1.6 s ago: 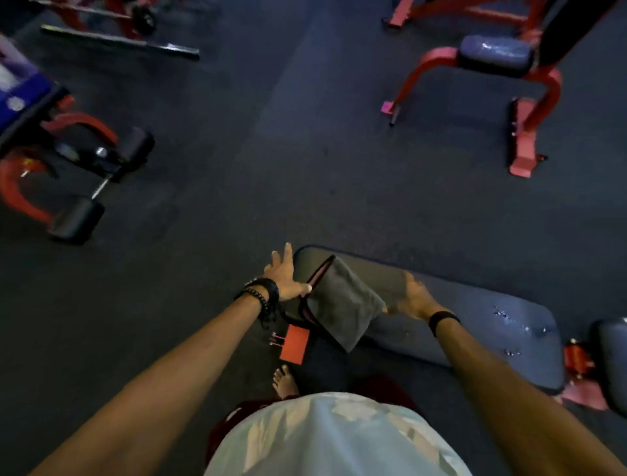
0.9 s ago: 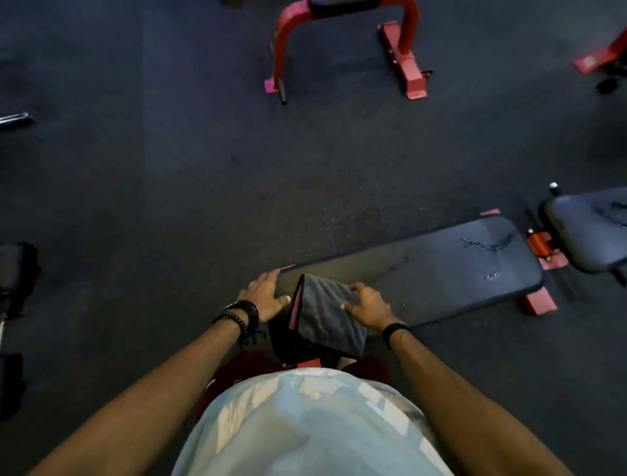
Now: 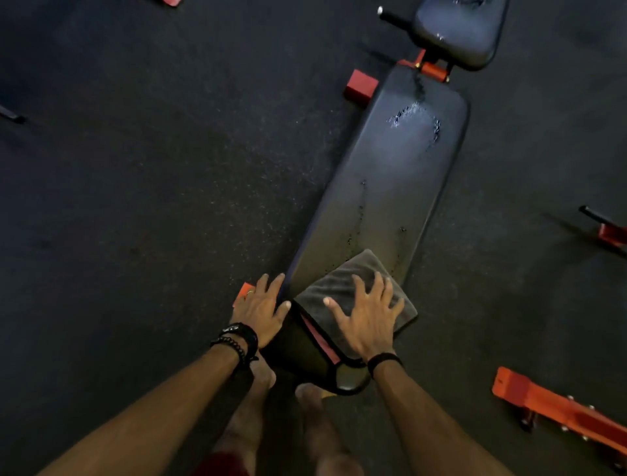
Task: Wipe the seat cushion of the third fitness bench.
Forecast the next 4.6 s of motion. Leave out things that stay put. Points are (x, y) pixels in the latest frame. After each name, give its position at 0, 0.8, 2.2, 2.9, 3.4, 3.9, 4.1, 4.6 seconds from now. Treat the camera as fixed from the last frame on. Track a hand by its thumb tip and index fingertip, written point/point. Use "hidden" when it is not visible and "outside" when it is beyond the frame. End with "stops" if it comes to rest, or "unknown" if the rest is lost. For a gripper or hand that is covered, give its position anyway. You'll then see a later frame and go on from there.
grey and pink microfiber cloth: (353, 304) (347, 260) (356, 246) (286, 316) (285, 357) (279, 340) (349, 386) (346, 369)
left hand: (288, 299)/(280, 270) (291, 282)/(289, 261) (291, 286)/(289, 263) (234, 264)/(228, 247) (258, 264)/(257, 251) (282, 254)/(282, 245) (289, 255)/(289, 245) (296, 262)/(287, 266)
right hand: (326, 298)/(356, 277) (332, 238)/(345, 239) (337, 226)/(357, 224) (251, 348)/(258, 325) (270, 381)/(264, 367) (254, 351)/(245, 340) (328, 399)/(323, 378) (323, 373)/(338, 350)

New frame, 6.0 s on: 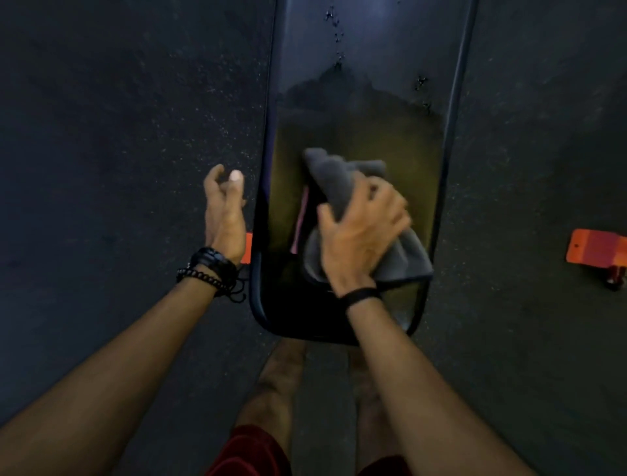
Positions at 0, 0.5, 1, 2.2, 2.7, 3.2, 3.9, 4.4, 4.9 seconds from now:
grey and pink microfiber cloth: (361, 224) (387, 193) (432, 146) outside outside outside outside outside (325, 20)
left hand: (234, 172)/(223, 165) (251, 155)/(234, 149) (276, 76)/(268, 106) (280, 78)/(261, 85) (281, 75)/(272, 98) (279, 79)/(270, 99) (281, 76)/(267, 96) (281, 82)/(268, 98) (279, 74)/(247, 83)
right hand: (325, 207)/(356, 180) (356, 170)/(382, 146) (416, 114)/(449, 93) outside outside outside outside (295, 18)/outside (281, 70)/(299, 18)

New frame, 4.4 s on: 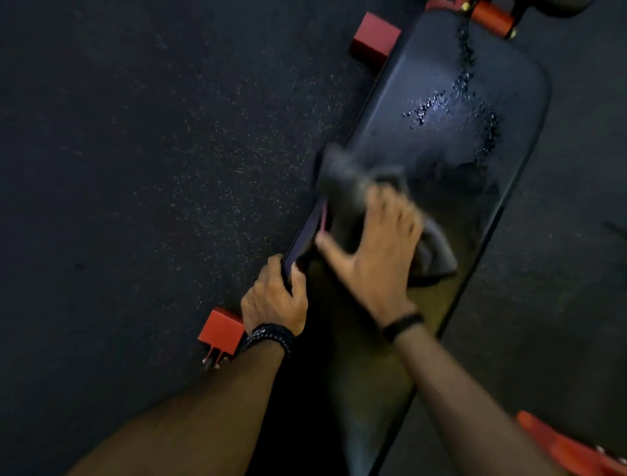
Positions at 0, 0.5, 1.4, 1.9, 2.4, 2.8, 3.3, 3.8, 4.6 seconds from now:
grey and pink microfiber cloth: (382, 221) (349, 246) (364, 160) (282, 292) (299, 275) (382, 153) (424, 150) (478, 175) (514, 171)
left hand: (296, 261)/(281, 257) (296, 263)/(267, 243) (295, 258)/(263, 242) (213, 294)/(182, 281) (223, 286)/(197, 271) (268, 255)/(244, 236) (317, 202)/(294, 181) (375, 145)/(345, 130) (389, 123)/(350, 119)
right hand: (326, 228)/(373, 189) (298, 269)/(329, 229) (325, 160)/(344, 136) (236, 329)/(247, 313) (269, 317)/(266, 283) (350, 164)/(375, 139) (386, 152)/(412, 125) (443, 180)/(477, 150) (517, 146)/(539, 148)

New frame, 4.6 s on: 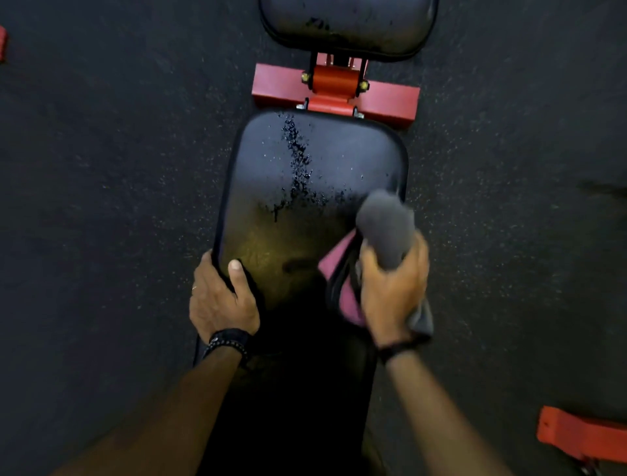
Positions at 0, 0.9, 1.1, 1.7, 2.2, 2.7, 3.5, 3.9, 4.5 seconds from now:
grey and pink microfiber cloth: (377, 265) (373, 308) (387, 185) (352, 136) (295, 164) (270, 189) (226, 194) (225, 150) (308, 112)
left hand: (234, 260)/(209, 252) (235, 243)/(206, 215) (237, 241)/(211, 210) (240, 238)/(216, 208) (241, 240)/(219, 213) (241, 242)/(219, 217) (133, 250)/(125, 235) (145, 237)/(146, 225) (212, 170)/(210, 163)
right hand: (367, 246)/(403, 225) (361, 292)/(413, 274) (380, 153)/(426, 145) (324, 124)/(339, 96) (264, 176)/(272, 139) (248, 208)/(252, 166) (199, 223)/(202, 191) (197, 169)/(206, 144) (300, 123)/(313, 96)

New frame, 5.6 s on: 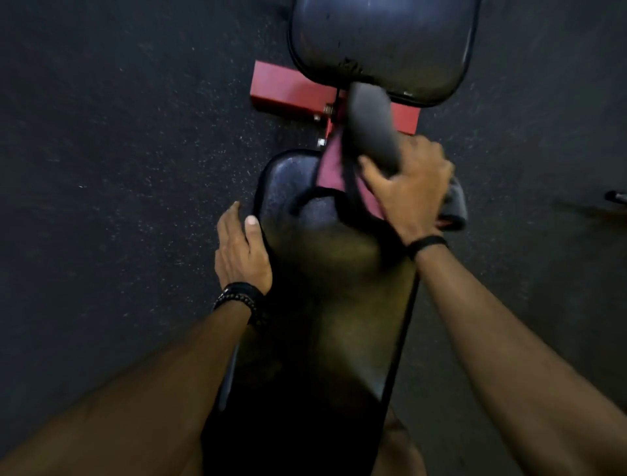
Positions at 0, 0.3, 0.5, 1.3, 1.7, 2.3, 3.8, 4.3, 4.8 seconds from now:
grey and pink microfiber cloth: (384, 165) (387, 244) (410, 183) (418, 192) (409, 213) (419, 190) outside outside outside
left hand: (249, 216)/(235, 200) (250, 215)/(235, 198) (248, 218)/(234, 201) (249, 214)/(235, 198) (250, 214)/(236, 201) (249, 217)/(237, 203) outside outside outside
right hand: (364, 161)/(390, 145) (353, 242)/(383, 217) (398, 172)/(429, 161) (410, 177)/(442, 176) (402, 200)/(434, 195) (417, 182)/(447, 181) outside outside outside

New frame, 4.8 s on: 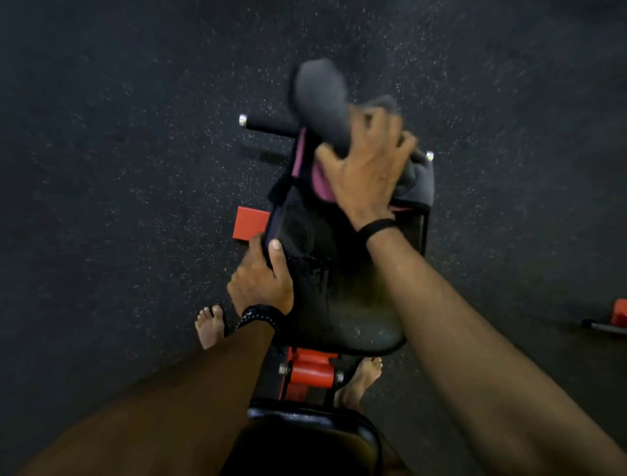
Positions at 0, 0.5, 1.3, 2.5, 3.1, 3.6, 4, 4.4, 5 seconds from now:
grey and pink microfiber cloth: (353, 142) (302, 144) (423, 253) (418, 247) (412, 175) (333, 164) (281, 301) (316, 321) (305, 256)
left hand: (275, 242)/(264, 235) (277, 240)/(265, 234) (276, 237)/(267, 233) (275, 241)/(260, 232) (277, 241)/(262, 233) (271, 240)/(232, 222) (145, 282)/(119, 280) (192, 269)/(171, 253) (198, 248)/(174, 233)
right hand: (324, 150)/(349, 121) (264, 148)/(275, 124) (412, 255)/(420, 261) (406, 241)/(427, 232) (402, 156)/(434, 159) (291, 176)/(303, 140) (258, 353)/(246, 325) (288, 346)/(264, 327) (278, 276)/(284, 232)

